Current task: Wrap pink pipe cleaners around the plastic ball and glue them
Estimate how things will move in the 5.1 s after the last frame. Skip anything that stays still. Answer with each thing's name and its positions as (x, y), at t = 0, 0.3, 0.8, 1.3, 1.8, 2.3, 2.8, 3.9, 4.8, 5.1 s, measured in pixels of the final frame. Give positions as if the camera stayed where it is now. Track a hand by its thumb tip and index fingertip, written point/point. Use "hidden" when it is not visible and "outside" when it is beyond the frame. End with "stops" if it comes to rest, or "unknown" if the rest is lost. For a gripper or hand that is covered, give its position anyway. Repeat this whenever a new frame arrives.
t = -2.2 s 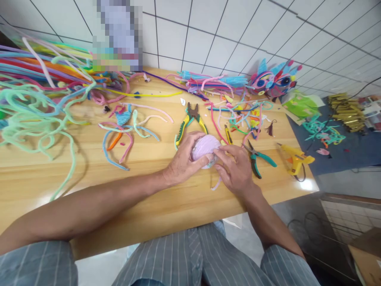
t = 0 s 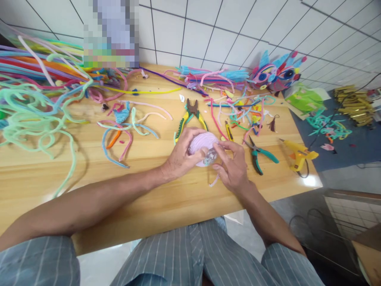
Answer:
left hand: (209, 150)/(206, 135) (209, 149)/(204, 137) (208, 146)/(206, 136) (211, 155)/(213, 141) (211, 151)/(214, 142) (213, 153)/(210, 141) (215, 154)/(212, 142) (209, 147)/(204, 139) stops
right hand: (213, 164)/(214, 144) (212, 166)/(213, 146) (221, 158)/(217, 146) (220, 152)/(218, 152) (220, 153)/(219, 153) (221, 154)/(220, 152) (221, 153)/(219, 153) (223, 155)/(215, 149) (238, 146)/(232, 150) (235, 148)/(236, 148)

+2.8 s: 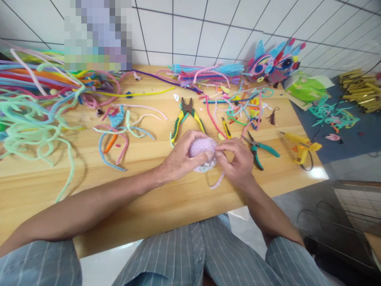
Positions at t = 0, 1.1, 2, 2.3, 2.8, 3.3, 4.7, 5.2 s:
plastic ball wrapped in pink pipe cleaner: (203, 153) (201, 152) (201, 151) (202, 151) (201, 151) (200, 152) (211, 149) (210, 149)
left hand: (210, 152)/(207, 140) (203, 146)/(199, 138) (207, 148)/(198, 137) (207, 148)/(198, 137) (207, 148)/(198, 138) (204, 141)/(198, 138) (195, 129)/(186, 141) (193, 126)/(190, 136)
right hand: (217, 151)/(214, 151) (219, 152)/(209, 147) (233, 142)/(228, 146) (230, 144)/(232, 145) (229, 146)/(229, 143) (204, 164)/(208, 144) (202, 162)/(220, 140) (202, 162)/(218, 141)

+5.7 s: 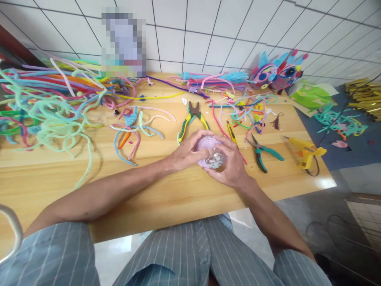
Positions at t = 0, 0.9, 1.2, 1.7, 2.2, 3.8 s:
left hand: (213, 151)/(213, 136) (211, 153)/(215, 139) (211, 152)/(215, 139) (211, 153)/(215, 140) (212, 151)/(214, 140) (211, 161)/(214, 141)
right hand: (203, 166)/(214, 144) (225, 152)/(220, 146) stops

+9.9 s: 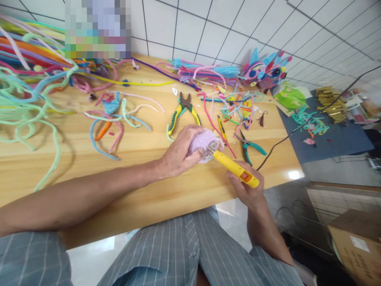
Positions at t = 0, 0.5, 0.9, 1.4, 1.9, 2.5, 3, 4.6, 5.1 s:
left hand: (203, 152)/(207, 133) (203, 151)/(207, 133) (202, 151)/(207, 134) (203, 152)/(206, 134) (203, 151)/(205, 133) (203, 152)/(206, 134) (203, 152)/(207, 134) (209, 153)/(209, 134) (211, 152)/(212, 134)

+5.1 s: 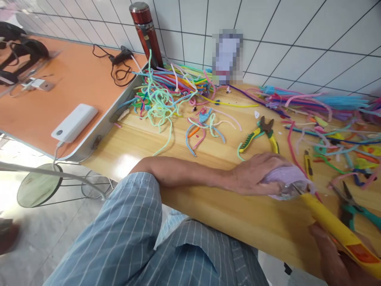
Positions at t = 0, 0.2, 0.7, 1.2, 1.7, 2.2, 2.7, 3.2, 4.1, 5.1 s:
yellow hot glue gun: (339, 232) (335, 232) (346, 240) (331, 236) (331, 235) (332, 234) (336, 235) stops
left hand: (289, 190)/(294, 169) (290, 191)/(294, 168) (282, 185)/(292, 169) (282, 187)/(295, 170) stops
right hand: (307, 223)/(317, 227) (306, 224)/(317, 231) (316, 233)/(321, 221) (312, 233)/(317, 222) (311, 232)/(316, 222) (312, 232)/(318, 222) (314, 232)/(319, 224) stops

